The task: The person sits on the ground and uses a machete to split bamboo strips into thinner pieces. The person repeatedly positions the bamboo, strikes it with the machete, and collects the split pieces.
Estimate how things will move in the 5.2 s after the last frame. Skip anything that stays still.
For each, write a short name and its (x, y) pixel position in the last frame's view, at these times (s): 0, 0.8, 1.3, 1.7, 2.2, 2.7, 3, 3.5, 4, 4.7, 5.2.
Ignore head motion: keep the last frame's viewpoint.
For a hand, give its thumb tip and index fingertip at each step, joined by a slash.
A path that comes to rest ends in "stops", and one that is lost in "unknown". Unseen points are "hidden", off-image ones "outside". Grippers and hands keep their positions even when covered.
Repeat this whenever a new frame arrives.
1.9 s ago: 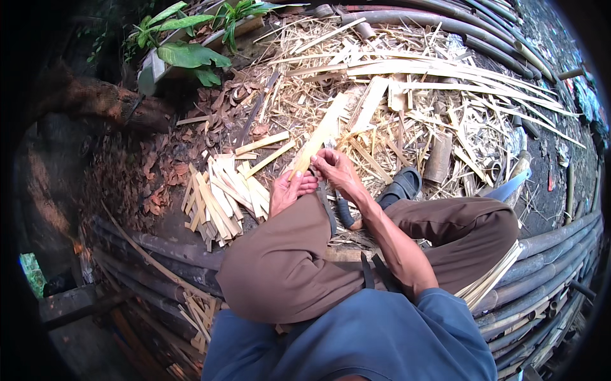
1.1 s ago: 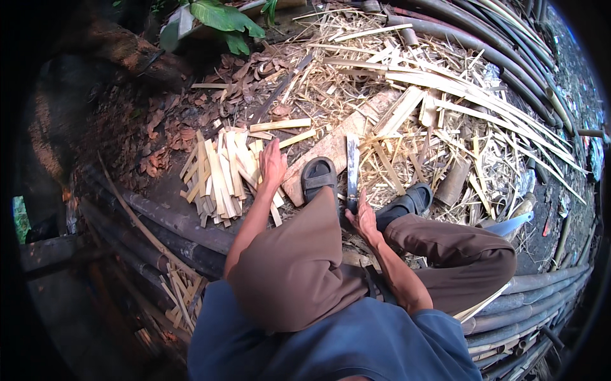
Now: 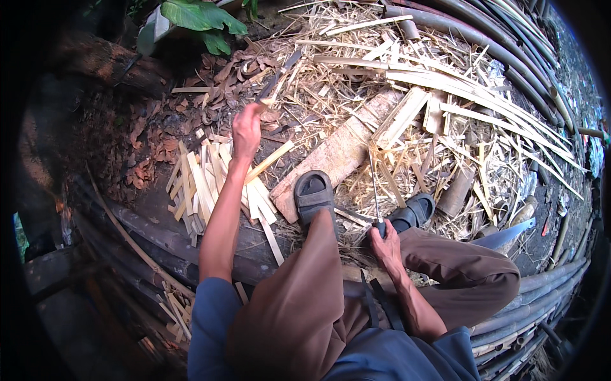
machete: (375, 195) (356, 175) (385, 188) (372, 181) (379, 177) (410, 181) (391, 174) (386, 161) (411, 160) (402, 159) (416, 164)
flat bamboo strip: (260, 107) (323, 156) (320, 141) (327, 168) (335, 154) (340, 154) (342, 142) (355, 150) (366, 156) stops
left hand: (255, 116)/(259, 109) (291, 148)/(300, 153) (325, 153)/(326, 144) (288, 155)/(309, 167) (293, 154)/(299, 151) (306, 148)/(311, 146) (318, 132)/(311, 114) (356, 147)/(356, 133) (360, 145)/(364, 151) stops
right hand: (370, 229)/(372, 225) (333, 211)/(337, 209) (358, 212)/(361, 218) (352, 208)/(361, 211) (341, 205)/(350, 205) (359, 196)/(364, 204) (365, 196)/(362, 202) (372, 194)/(374, 190) (386, 172)/(377, 188) (387, 172)/(372, 186) (382, 172)/(367, 165)

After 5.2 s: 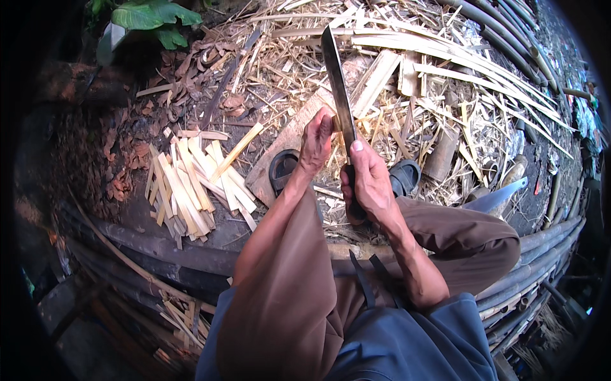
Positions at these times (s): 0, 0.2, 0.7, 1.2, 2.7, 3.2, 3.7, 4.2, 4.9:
machete: (344, 116) (343, 102) (339, 100) (339, 90) (347, 124) (313, 116) (327, 148) (340, 142) (296, 151)
flat bamboo strip: (336, 126) (340, 120) (339, 120) (335, 116) (340, 142) (338, 125) (318, 103) (282, 114) (294, 138)
split bamboo strip: hidden hidden hidden hidden hidden hidden (317, 131) (295, 136) (295, 136)
left hand: (327, 115)/(336, 124) (329, 113)/(338, 122) (330, 112)/(337, 121) (260, 131)/(261, 122) (400, 162)/(394, 146) (372, 122)/(361, 108) (335, 77)/(324, 74) (250, 107)/(250, 112) (261, 143)/(268, 143)
right hand: (355, 143)/(339, 137) (352, 144)/(344, 123) (351, 144)/(345, 123) (347, 140)/(351, 116) (355, 171)/(357, 157) (333, 162)/(334, 158) (341, 165)/(349, 161) (348, 186)/(360, 179) (312, 188)/(321, 186)

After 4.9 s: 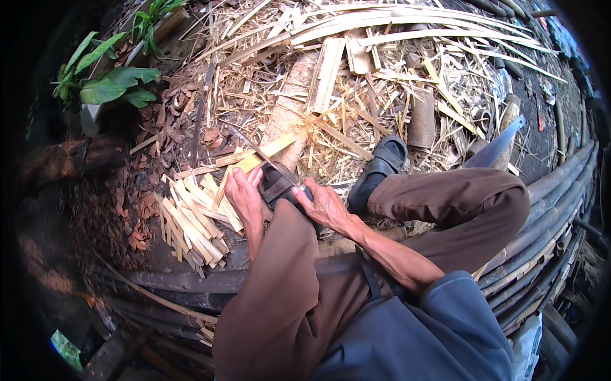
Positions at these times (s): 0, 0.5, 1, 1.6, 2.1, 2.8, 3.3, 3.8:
machete: (271, 164) (293, 173) (311, 160) (300, 169) (309, 158) (319, 155) (318, 156) (296, 129)
flat bamboo strip: (264, 153) (266, 152) (268, 150) (265, 153) (257, 156) (193, 215) stops
split bamboo strip: (234, 158) (234, 158) (234, 158) (234, 158) (234, 158) (232, 161) (215, 154) (228, 135)
left hand: (236, 167)/(245, 164) (239, 165)/(248, 163) (246, 161)/(255, 157) (241, 165)/(250, 166) (238, 165)/(240, 157) (235, 158)/(225, 154) (236, 151)/(194, 161) (262, 128)/(215, 130)
right hand: (295, 194)/(306, 189) (300, 191)/(311, 189) (313, 179)/(322, 182) (314, 188)/(322, 189) (329, 180)/(335, 183) (333, 178)/(338, 183) (329, 180)/(336, 182) (314, 168)/(320, 170)

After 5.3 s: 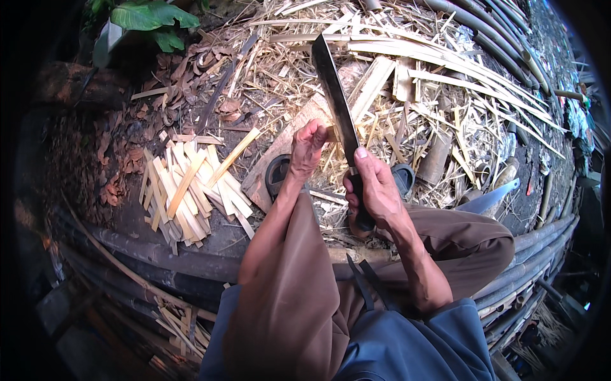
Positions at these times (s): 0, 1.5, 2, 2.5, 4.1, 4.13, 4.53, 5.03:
machete: (344, 124) (330, 109) (326, 114) (329, 133) (319, 130) (319, 131) (311, 129) (318, 149)
split bamboo strip: (330, 134) (327, 133) (332, 141) (335, 165) (341, 148) (343, 151) (336, 147) (309, 95)
left hand: (324, 127)/(323, 140) (317, 129)/(328, 123) (280, 135)/(288, 122) (368, 191)/(362, 168) (382, 148)/(365, 134) (385, 153)/(370, 141) (379, 147)/(366, 130) (328, 90)/(320, 93)
right hand: (359, 150)/(347, 169) (352, 163)/(348, 142) (353, 162)/(356, 142) (347, 194)/(349, 180) (335, 164)/(334, 155) (337, 164)/(336, 155) (331, 157)/(329, 150) (317, 163)/(325, 161)

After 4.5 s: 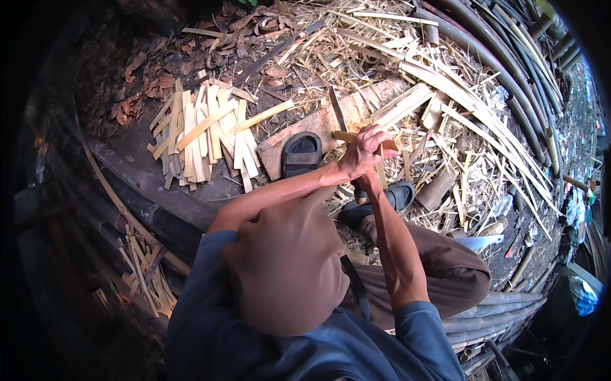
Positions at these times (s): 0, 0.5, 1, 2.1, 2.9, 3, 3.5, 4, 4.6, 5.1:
machete: (341, 122) (339, 142) (342, 153) (335, 163) (332, 151) (337, 172) (363, 151) (363, 151) (366, 150) (382, 190)
split bamboo strip: (363, 142) (357, 89) (362, 106) (306, 130) (361, 132) (379, 135) (285, 80) (266, 113) (196, 127) hidden
split bamboo strip: hidden hidden (380, 121) (387, 139) (393, 132) (394, 128) (285, 80) (266, 113) (196, 127) hidden
left hand: (398, 157)/(392, 138) (375, 92)/(366, 93) (374, 115)/(365, 99) (301, 118)/(309, 122) (364, 151)/(362, 144) (363, 145)/(362, 142) (282, 114)/(280, 105) (247, 131)/(245, 117) (216, 117)/(199, 104) (406, 119)/(402, 114)
right hand: (349, 153)/(349, 146) (334, 153)/(340, 155) (338, 158)/(345, 161) (337, 186)/(338, 192) (337, 185)/(338, 193) (338, 185)/(339, 195) (359, 177)/(352, 189) (358, 179)/(350, 191) (363, 177)/(355, 187) (379, 207)/(361, 212)

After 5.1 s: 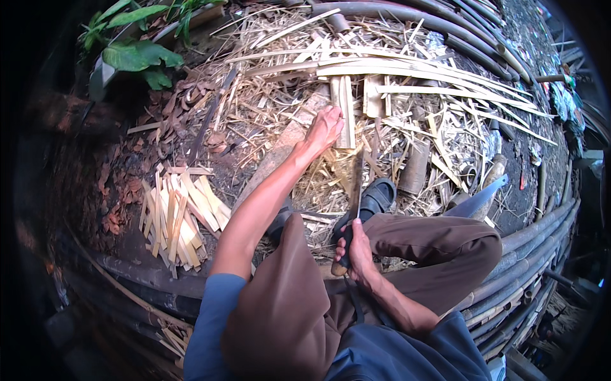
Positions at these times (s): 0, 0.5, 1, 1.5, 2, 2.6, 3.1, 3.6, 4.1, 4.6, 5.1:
machete: (354, 202) (323, 205) (345, 162) (287, 132) (287, 132) (288, 117) (275, 95) (308, 147) (345, 70) (264, 135) (282, 124)
wide bamboo piece: (343, 111) (324, 111) (272, 144) (281, 159) (284, 156) (275, 149) (255, 134) (311, 148) (292, 163) stops
thick bamboo slat: hidden hidden hidden hidden hidden hidden hidden (317, 152) (216, 175) (237, 170) (255, 175)
left hand: (345, 122)/(339, 119) (327, 119)/(325, 115) (276, 144)/(270, 139) (295, 161)/(290, 153) (295, 158)/(291, 148) (281, 183)/(264, 156) (280, 193)/(270, 183) (310, 168)/(302, 151) (218, 173)/(225, 170) (247, 189)/(250, 185) (264, 210)/(253, 191)
right hand: (359, 219)/(345, 231) (335, 230)/(338, 244) (352, 203)/(351, 201) (312, 180)/(312, 173) (307, 181)/(309, 172) (313, 171)/(314, 168) (310, 169)/(311, 165) (323, 177)/(335, 176) (322, 143)/(325, 133) (303, 163)/(303, 150) (315, 141)/(321, 139)

